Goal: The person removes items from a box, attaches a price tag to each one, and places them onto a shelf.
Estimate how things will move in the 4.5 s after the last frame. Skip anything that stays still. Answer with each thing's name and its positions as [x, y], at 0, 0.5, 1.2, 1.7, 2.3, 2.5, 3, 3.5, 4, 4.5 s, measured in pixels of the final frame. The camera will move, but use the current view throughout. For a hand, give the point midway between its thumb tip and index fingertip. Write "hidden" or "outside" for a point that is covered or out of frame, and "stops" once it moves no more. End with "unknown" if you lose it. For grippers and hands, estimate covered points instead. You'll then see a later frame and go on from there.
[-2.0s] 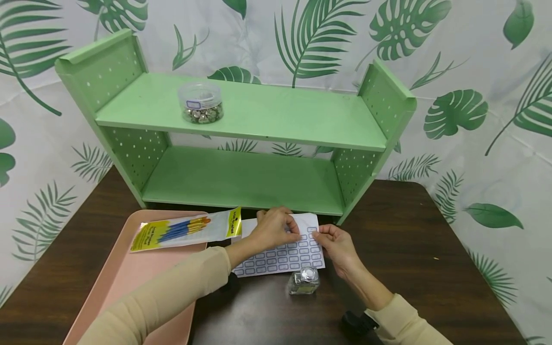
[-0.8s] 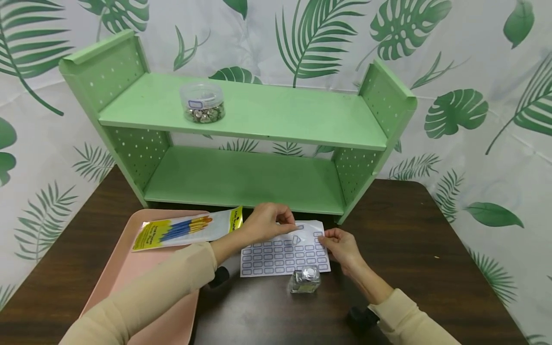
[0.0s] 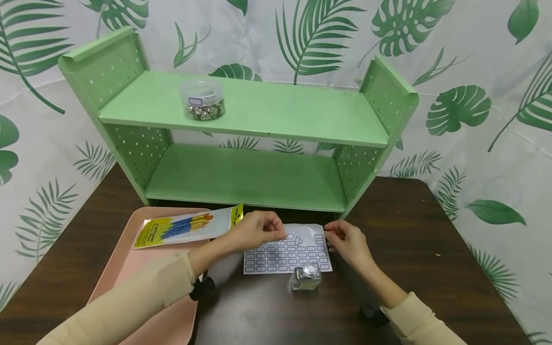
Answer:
small blue-bordered price sticker: [291, 236] [303, 241] [307, 241] [307, 256] [310, 281] [309, 285] [309, 284] [309, 284] hidden hidden
left hand: [287, 235] [298, 240] [306, 241] [305, 255] [308, 281] stops
right hand: [327, 232] [313, 234] [315, 241] [314, 253] [318, 282] [317, 287] [317, 286] [316, 284] [317, 283] [318, 280]

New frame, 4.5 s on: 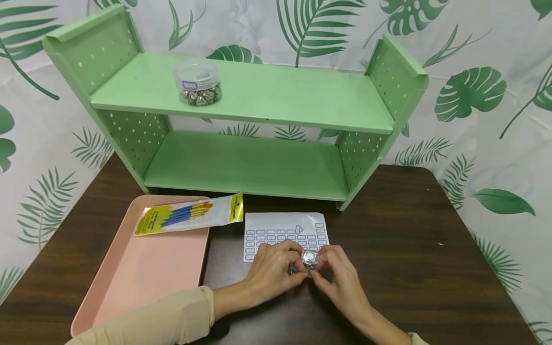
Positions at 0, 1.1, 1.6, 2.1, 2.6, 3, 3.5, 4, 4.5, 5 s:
glass perfume bottle: [308, 263] [307, 263] [305, 264] [304, 265] [304, 266] [304, 266] [306, 258] [315, 120] [296, 80] [292, 83]
small blue-bordered price sticker: hidden hidden hidden hidden hidden hidden hidden [318, 123] [296, 80] [292, 83]
left hand: [305, 273] [302, 272] [292, 266] [221, 182] [95, 116] [118, 128] [118, 131] stops
right hand: [318, 270] [314, 267] [313, 266] [313, 267] [313, 267] [312, 267] [315, 256] [329, 125] [309, 78] [304, 78]

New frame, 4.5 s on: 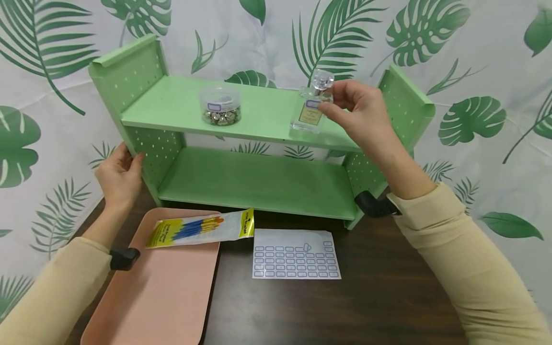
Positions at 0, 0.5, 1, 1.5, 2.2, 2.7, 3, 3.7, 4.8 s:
yellow pack of paintbrushes: [201, 228] [201, 228] [201, 228] [201, 228] [201, 228] [201, 228] [201, 228] [201, 228] [238, 267]
left hand: [144, 146] [143, 146] [145, 146] [143, 146] [127, 176] [147, 214] [148, 219] [144, 222] [143, 223]
right hand: [324, 101] [318, 102] [318, 99] [318, 99] [356, 109] [307, 189] [264, 225] [238, 235] [283, 287]

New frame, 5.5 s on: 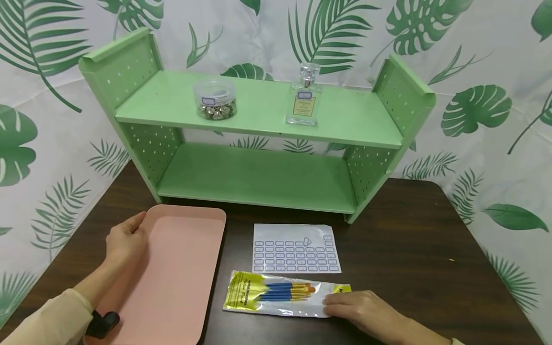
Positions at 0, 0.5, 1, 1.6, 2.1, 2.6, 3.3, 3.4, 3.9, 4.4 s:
white sheet of price labels: [295, 248] [295, 248] [295, 248] [295, 248] [296, 254] [297, 251] [293, 242] [292, 241] [288, 241] [277, 243]
small blue-bordered price sticker: [327, 238] [327, 238] [327, 238] hidden hidden [328, 235] [329, 231] [329, 230] [324, 230] [315, 231]
left hand: [145, 220] [146, 220] [146, 220] [147, 211] [189, 196] [250, 220] [257, 228] [256, 227] [267, 202] [309, 221]
right hand: [331, 313] [338, 320] [340, 258] [333, 236] [334, 237] [336, 235] [339, 231] [338, 231] [333, 231] [324, 230]

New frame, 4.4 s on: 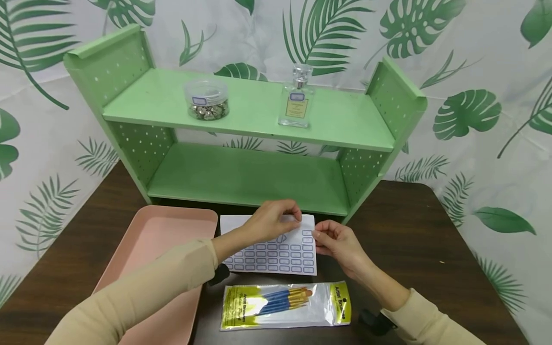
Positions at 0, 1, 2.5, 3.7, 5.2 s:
white sheet of price labels: [269, 245] [265, 248] [264, 254] [269, 248] [280, 246]
small blue-bordered price sticker: [307, 233] [303, 236] [303, 236] hidden [288, 256]
left hand: [302, 223] [304, 230] [304, 236] [300, 231] [287, 257]
right hand: [316, 232] [311, 235] [308, 238] [314, 235] [296, 254]

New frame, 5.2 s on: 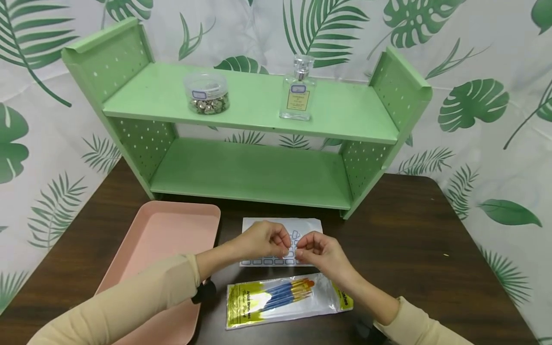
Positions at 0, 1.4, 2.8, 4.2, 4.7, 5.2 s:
small blue-bordered price sticker: [291, 251] [290, 287] stops
left hand: [290, 252] [288, 285] [287, 284] [135, 219] [136, 229] [136, 229]
right hand: [299, 249] [297, 287] stops

